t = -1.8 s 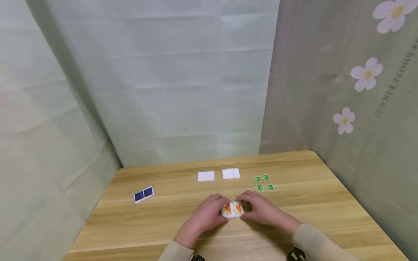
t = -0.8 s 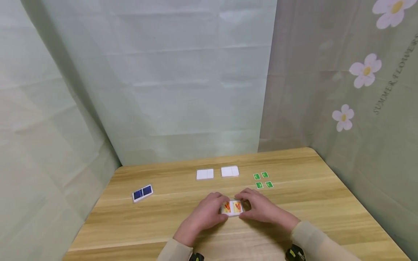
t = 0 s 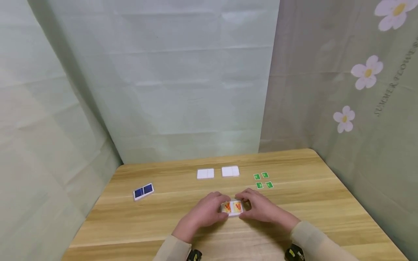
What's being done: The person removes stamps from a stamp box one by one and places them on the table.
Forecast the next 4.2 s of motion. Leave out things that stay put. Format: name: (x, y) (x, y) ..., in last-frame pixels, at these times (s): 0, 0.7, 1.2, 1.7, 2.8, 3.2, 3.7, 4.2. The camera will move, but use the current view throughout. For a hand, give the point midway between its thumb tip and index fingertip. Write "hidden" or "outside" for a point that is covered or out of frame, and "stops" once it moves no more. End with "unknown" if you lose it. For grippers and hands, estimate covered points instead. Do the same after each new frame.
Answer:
clear plastic box lid: (231, 206) (227, 203) (219, 199) (203, 198) (190, 195) stops
left hand: (221, 210) (219, 206) (211, 202) (194, 199) (180, 197) (181, 198) (183, 198) (205, 199)

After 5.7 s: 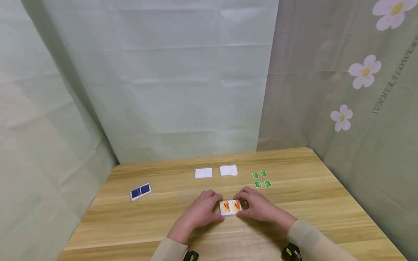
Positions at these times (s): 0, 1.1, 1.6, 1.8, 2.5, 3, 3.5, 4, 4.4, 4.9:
yellow and red stamp: (236, 206) (237, 206) (237, 206) (237, 205) (237, 203) (237, 201) (242, 197) (253, 193) (259, 193) (262, 196)
right hand: (228, 209) (229, 204) (229, 204) (230, 204) (231, 201) (231, 198) (237, 194) (246, 191) (252, 190) (256, 193)

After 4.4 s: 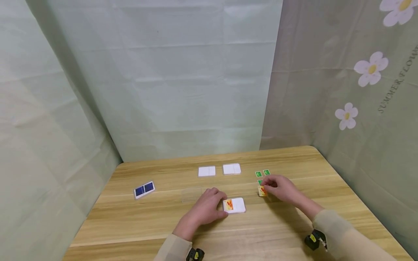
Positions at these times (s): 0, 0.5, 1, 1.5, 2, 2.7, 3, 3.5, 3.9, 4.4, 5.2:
right hand: (256, 188) (260, 192) (260, 192) (260, 192) (259, 192) (247, 190) (238, 193) (229, 197) (227, 199) (226, 202) (224, 204)

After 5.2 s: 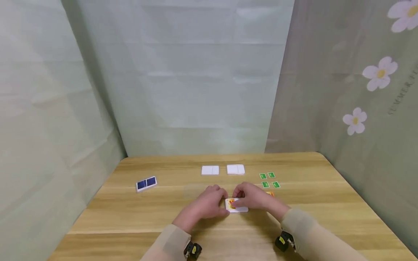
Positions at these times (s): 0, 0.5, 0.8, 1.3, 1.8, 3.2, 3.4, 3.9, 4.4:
yellow and red stamp: (232, 204) (232, 203) (232, 201) (234, 195) (249, 190) (282, 192) stops
right hand: (226, 202) (227, 202) (228, 201) (231, 193) (243, 187) (277, 187) stops

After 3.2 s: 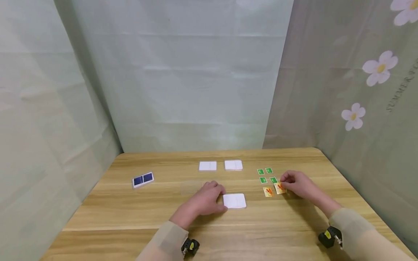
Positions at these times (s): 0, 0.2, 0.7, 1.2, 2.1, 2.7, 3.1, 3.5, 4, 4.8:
right hand: (274, 183) (275, 185) (274, 186) (274, 186) (274, 185) (262, 181) (248, 188) (236, 197) (235, 202) (236, 204)

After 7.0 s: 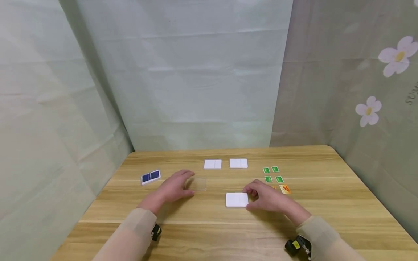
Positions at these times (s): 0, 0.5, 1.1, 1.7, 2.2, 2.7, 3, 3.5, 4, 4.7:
clear plastic box lid: (197, 183) (197, 184) (196, 184) (202, 184) (213, 184) (225, 189) (231, 191) (235, 195) (237, 198) (237, 198)
left hand: (187, 183) (186, 184) (186, 183) (192, 183) (204, 185) (214, 188) (219, 191) (224, 195) (227, 199) (227, 199)

